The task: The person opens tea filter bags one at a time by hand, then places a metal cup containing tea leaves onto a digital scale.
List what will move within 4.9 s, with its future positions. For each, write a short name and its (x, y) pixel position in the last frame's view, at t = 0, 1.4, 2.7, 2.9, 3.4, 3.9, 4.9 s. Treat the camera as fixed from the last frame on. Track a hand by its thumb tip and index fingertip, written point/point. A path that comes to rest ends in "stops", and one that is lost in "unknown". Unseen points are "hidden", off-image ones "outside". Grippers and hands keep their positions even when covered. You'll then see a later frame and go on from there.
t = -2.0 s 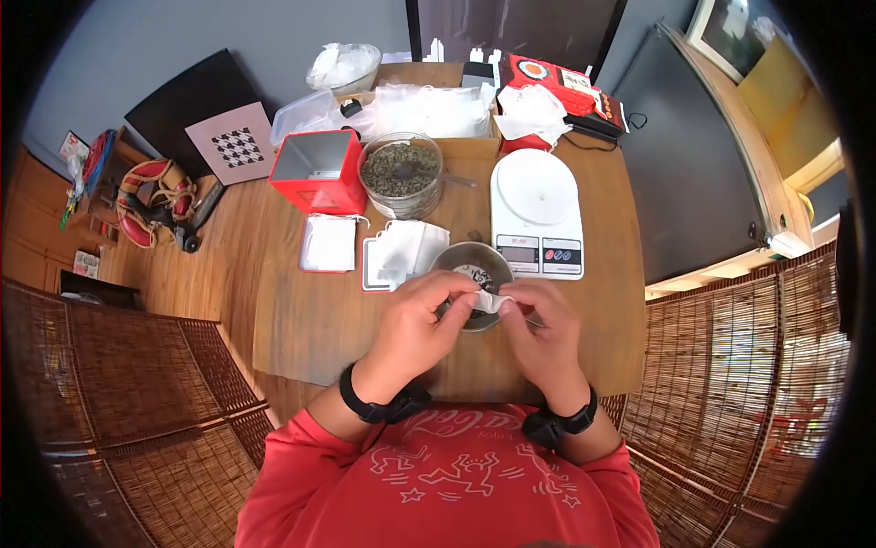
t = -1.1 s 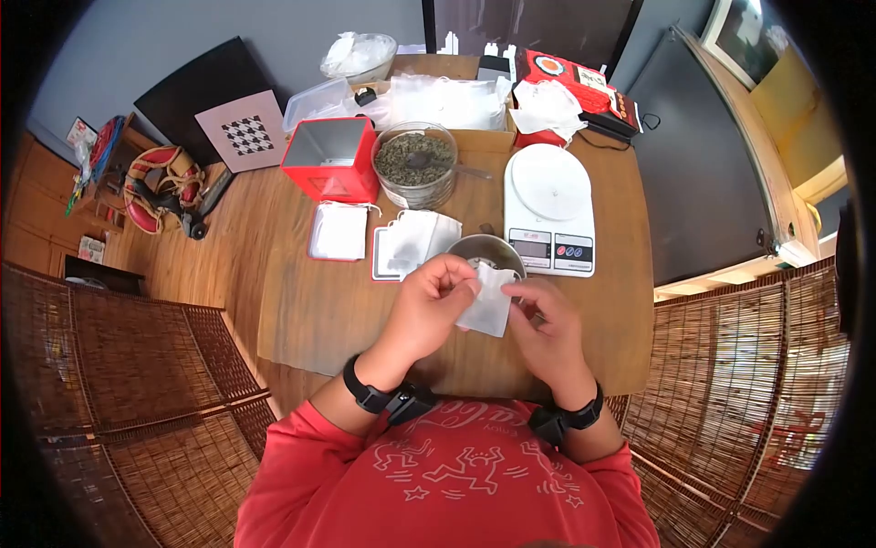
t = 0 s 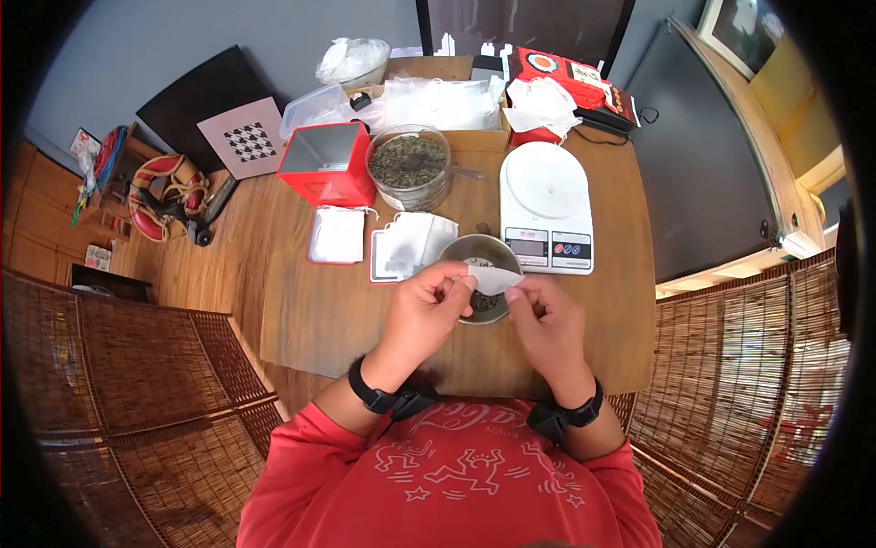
white tea filter bag: (494, 279) (340, 235) (337, 236) (338, 239) (330, 238) (417, 261) (496, 292)
left hand: (468, 283)/(471, 275) (320, 235)/(307, 215) (316, 234)/(305, 218) (327, 232)/(313, 213) (314, 230)/(311, 227) (388, 255)/(386, 248) (477, 289)/(476, 279)
right hand: (511, 293)/(514, 286) (565, 323)/(562, 314) (551, 325)/(548, 316) (551, 324)/(547, 316) (554, 325)/(552, 315) (537, 322)/(537, 307) (513, 305)/(516, 299)

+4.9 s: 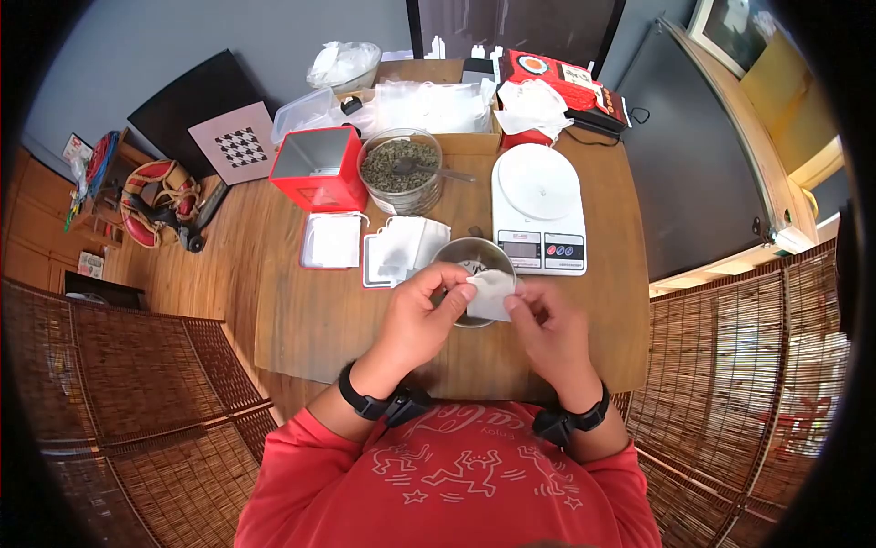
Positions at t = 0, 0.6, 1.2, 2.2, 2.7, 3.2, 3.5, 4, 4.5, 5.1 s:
white tea filter bag: (490, 295) (489, 302) (495, 292) (331, 238) stops
white tea filter bag: hidden hidden (397, 247) (413, 241) (419, 240) (499, 293) (495, 295) (482, 301) (484, 294) (488, 296)
left hand: (471, 292)/(470, 282) (461, 293)/(467, 281) (471, 296)/(476, 293) (415, 259)/(402, 237) (401, 250)/(398, 244) (466, 297)/(469, 285) (471, 299)/(471, 292) (465, 295)/(465, 285) (460, 296)/(464, 286) (461, 298)/(467, 293)
right hand: (507, 307)/(510, 301) (512, 311)/(507, 297) (511, 297)/(511, 290) (544, 331)/(543, 317) (545, 331)/(543, 317) (505, 313)/(508, 309) (500, 309)/(509, 300) (506, 307)/(505, 293) stops

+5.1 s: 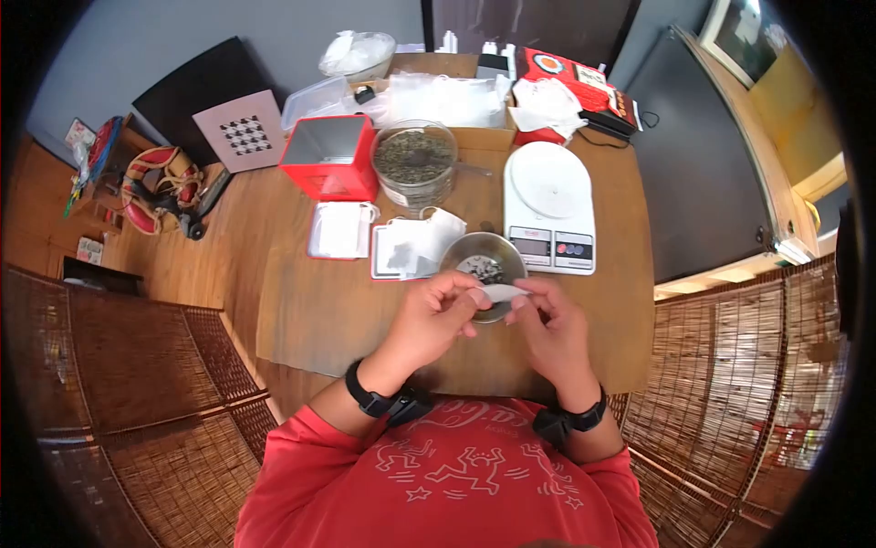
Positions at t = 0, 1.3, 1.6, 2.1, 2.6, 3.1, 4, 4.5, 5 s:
white tea filter bag: (501, 292) (345, 228) (345, 228) (345, 228) (345, 228) (345, 228) hidden hidden hidden
white tea filter bag: (443, 230) (451, 218) (496, 288) (495, 297) (489, 292) (493, 290) (344, 228) stops
white tea filter bag: hidden hidden hidden (416, 247) (416, 247) (416, 247) (416, 247) (431, 245) (481, 268)
left hand: (473, 293)/(479, 288) (426, 235)/(420, 198) (471, 300)/(466, 265) (482, 300)/(483, 290) (469, 288)/(471, 280) (471, 290)/(472, 286) (421, 257)/(407, 236) (409, 251)/(404, 239) (439, 280)/(439, 249)
right hand: (519, 301)/(517, 288) (570, 322)/(565, 311) (515, 299)/(518, 276) (502, 308)/(510, 301) (511, 303)/(510, 292) (517, 297)/(515, 288) (545, 323)/(552, 297) (546, 323)/(550, 303) (517, 313)/(515, 293)

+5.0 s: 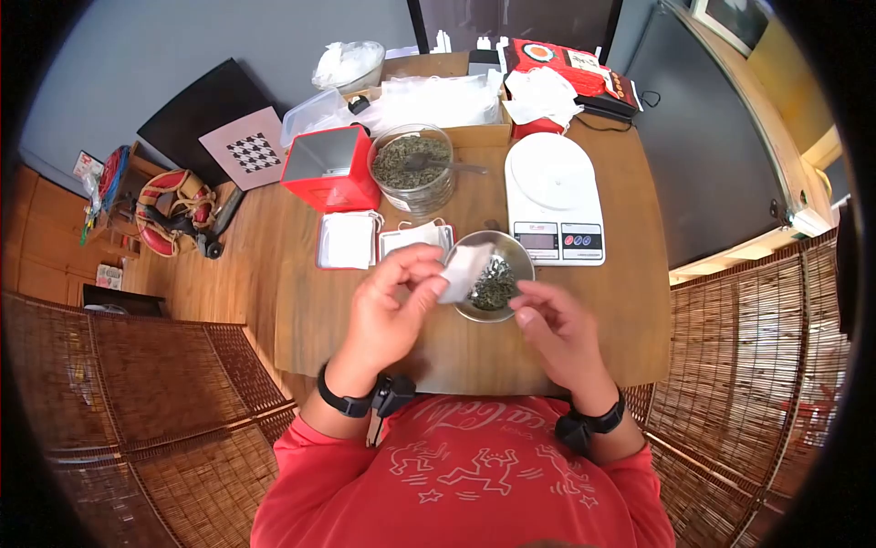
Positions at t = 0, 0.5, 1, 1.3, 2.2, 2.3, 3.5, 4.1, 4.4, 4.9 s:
white tea filter bag: (464, 271) (481, 294) (482, 302) (488, 292) (356, 233) (345, 236) stops
white tea filter bag: hidden (414, 253) (414, 253) (414, 253) (414, 253) (414, 253) (486, 297) (497, 295) (495, 300) (492, 302)
left hand: (440, 283)/(437, 253) (460, 297)/(461, 284) (470, 292)/(468, 278) (462, 295)/(467, 284) (347, 239)/(344, 226) (328, 237)/(323, 226) (464, 314)/(464, 295) (479, 303)/(480, 283) stops
right hand: (523, 311)/(520, 291) (506, 303)/(515, 296) (509, 311)/(504, 295) (512, 303)/(509, 294) (535, 322)/(536, 297) (538, 323)/(539, 299) (508, 311)/(510, 306) (509, 305)/(518, 299) (516, 303)/(516, 290) (514, 299)/(511, 293)

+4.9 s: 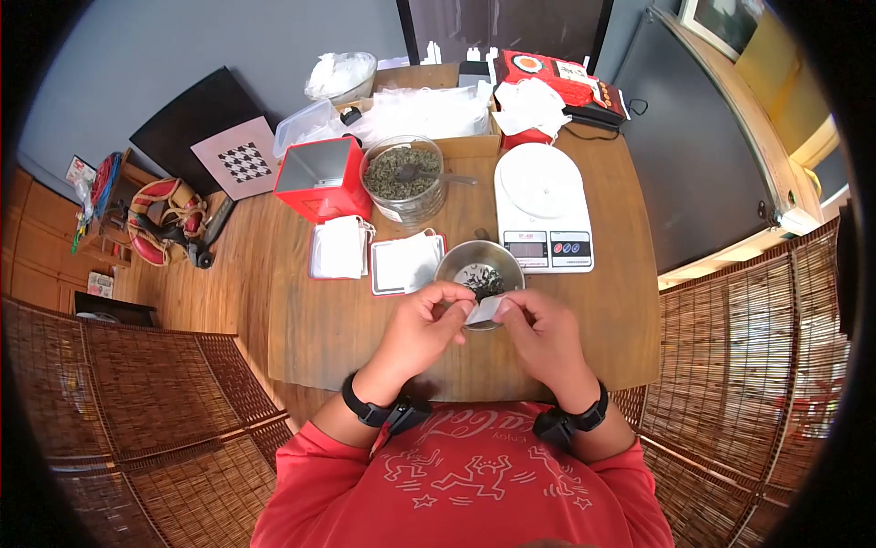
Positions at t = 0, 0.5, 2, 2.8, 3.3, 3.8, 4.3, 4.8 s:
white tea filter bag: (483, 310) (483, 298) (338, 245) stops
white tea filter bag: (407, 262) (407, 262) (407, 262) (442, 259) (411, 249) (403, 251) (413, 253) (492, 303)
left hand: (466, 311)/(472, 294) (465, 304)/(469, 295) (418, 272)/(416, 252) (417, 265)/(418, 252) (394, 256)/(395, 239) (384, 252)/(382, 225) (388, 250)/(387, 237) (465, 302)/(465, 288)
right hand: (506, 306)/(502, 300) (508, 300)/(505, 296) (539, 317)/(534, 308) (503, 309)/(503, 296) (503, 320)/(504, 309) (519, 324)/(518, 318) (526, 327)/(525, 317) (509, 315)/(515, 300)

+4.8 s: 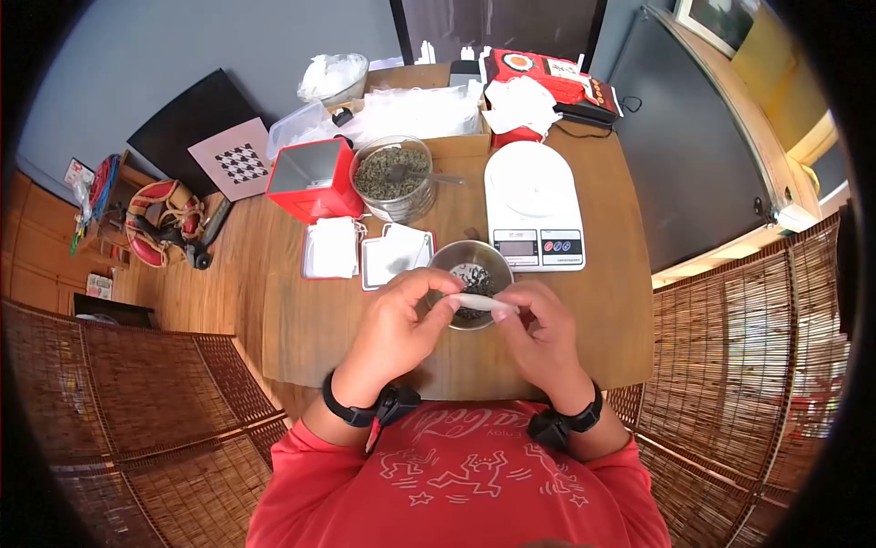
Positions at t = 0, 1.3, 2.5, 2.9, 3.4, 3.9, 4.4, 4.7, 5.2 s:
white tea filter bag: (476, 301) (479, 294) (480, 293) (476, 296) (333, 247) (326, 247) stops
white tea filter bag: (401, 252) (401, 252) (401, 252) (401, 252) (401, 252) (401, 252) (411, 250) (472, 279) (462, 298)
left hand: (451, 301)/(452, 287) (456, 291)/(464, 286) (458, 296)/(463, 282) (448, 287)/(460, 294) (315, 250)/(314, 241) (394, 254)/(395, 233) (391, 249)/(399, 221) (445, 289)/(455, 254) (439, 296)/(443, 286)
right hand: (496, 313)/(502, 298) (501, 302)/(505, 292) (499, 297)/(497, 291) (496, 302)/(496, 291) (511, 319)/(509, 307) (534, 329)/(531, 318) (539, 325)/(537, 316) (483, 297)/(490, 283) (486, 306)/(492, 295)

